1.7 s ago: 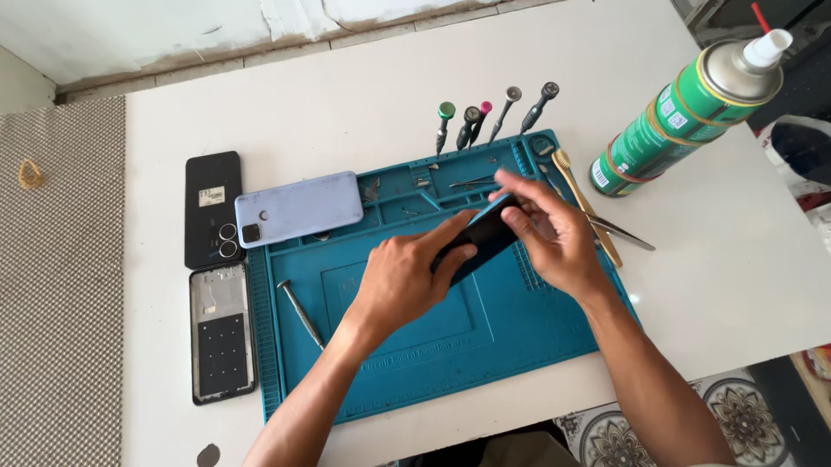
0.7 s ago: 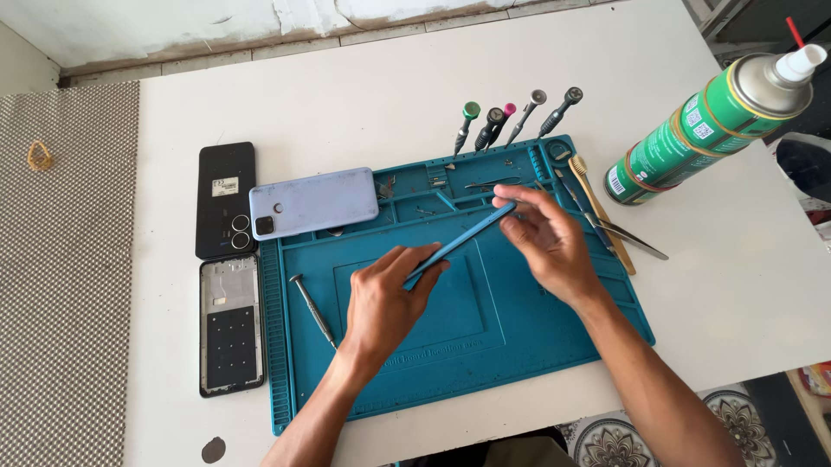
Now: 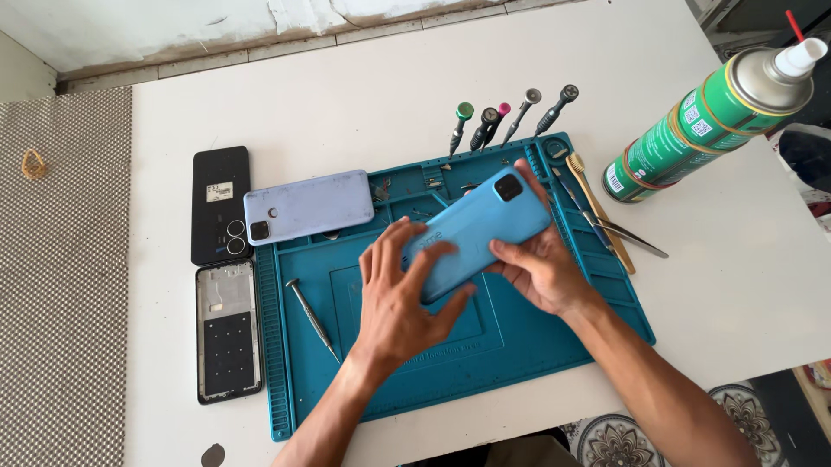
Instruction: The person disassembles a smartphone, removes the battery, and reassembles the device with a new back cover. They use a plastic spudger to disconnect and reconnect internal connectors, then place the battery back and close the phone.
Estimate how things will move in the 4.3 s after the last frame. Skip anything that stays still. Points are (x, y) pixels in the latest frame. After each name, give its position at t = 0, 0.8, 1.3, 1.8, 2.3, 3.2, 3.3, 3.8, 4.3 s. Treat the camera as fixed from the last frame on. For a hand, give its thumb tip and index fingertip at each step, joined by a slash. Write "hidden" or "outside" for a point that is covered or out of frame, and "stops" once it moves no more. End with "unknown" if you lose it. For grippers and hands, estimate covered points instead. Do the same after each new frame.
bright blue smartphone: (473, 233) (472, 239) (462, 248) (461, 249) (460, 250) (336, 230) (315, 236) (325, 168) (299, 158)
left hand: (463, 292)/(446, 252) (422, 253)/(432, 246) (441, 258)/(419, 273) (440, 255)/(430, 267) (450, 273)/(427, 269) (388, 256)/(319, 210) (372, 257)/(303, 221) (355, 214)/(303, 142) (337, 160)/(311, 126)
right hand: (493, 246)/(519, 165) (503, 220)/(509, 183) (493, 235)/(505, 196) (493, 233)/(502, 197) (502, 226)/(511, 186) (444, 239)/(433, 231) (423, 244)/(410, 234) (376, 209)/(361, 196) (394, 249)/(394, 211)

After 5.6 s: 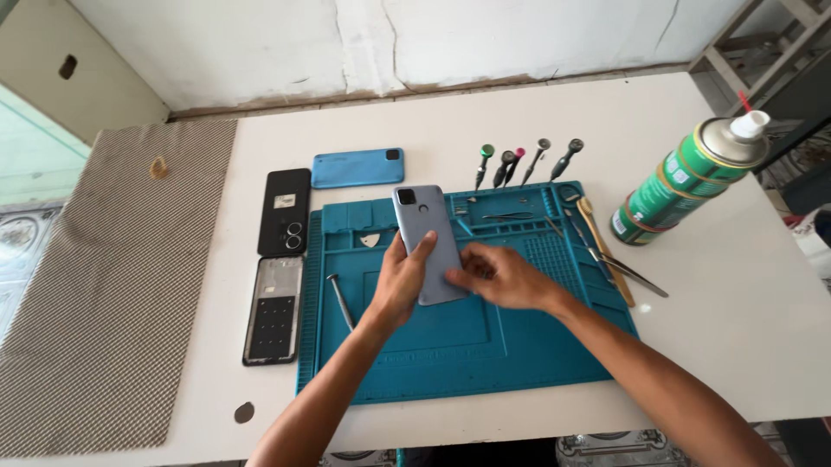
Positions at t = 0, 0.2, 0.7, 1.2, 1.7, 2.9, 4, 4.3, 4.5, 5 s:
lavender-gray smartphone: (430, 244) (437, 240) (445, 207) (444, 206) (429, 206) (483, 232) (579, 215) (623, 197) (637, 192) (659, 184)
left hand: (432, 236)/(434, 226) (435, 231)/(439, 224) (436, 220)/(455, 223) (433, 220)/(445, 215) (424, 217)/(435, 213) (493, 285)/(472, 208) (461, 248)/(458, 228) (504, 240)/(506, 229) (540, 228)/(545, 219) (556, 206)/(559, 207)
right hand: (451, 281)/(461, 274) (474, 247)/(470, 247) (519, 226)/(524, 222) (520, 222)/(514, 210) (508, 245)/(512, 221) (490, 271)/(499, 206) (597, 196)/(573, 213) (631, 179)/(599, 199) (641, 172)/(611, 196) (650, 166)/(629, 193)

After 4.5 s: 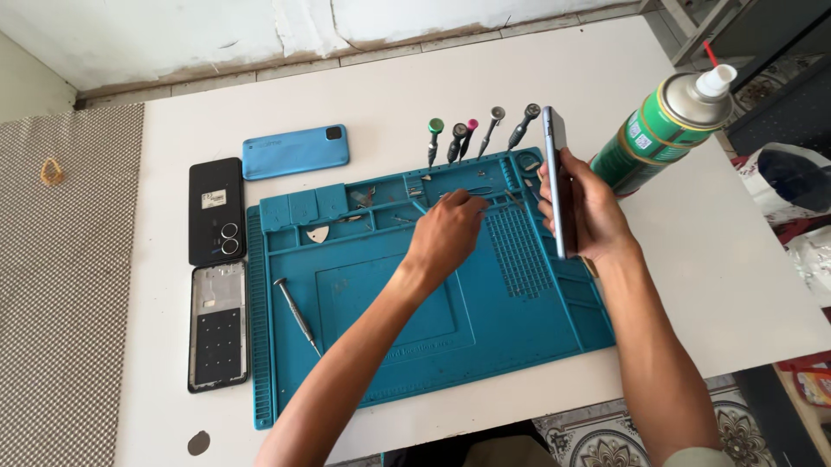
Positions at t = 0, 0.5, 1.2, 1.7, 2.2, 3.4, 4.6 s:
left hand: (478, 216)/(483, 205) (493, 189)/(497, 190) (510, 207)/(498, 208) (487, 177)/(478, 180) (502, 205)/(493, 213) (478, 221)/(499, 209) (484, 178)/(475, 174)
right hand: (571, 148)/(544, 175) (579, 141)/(561, 170) (567, 149)/(555, 173) (567, 148)/(549, 170) (566, 149)/(550, 170) (565, 150)/(547, 167) (561, 150)/(544, 162)

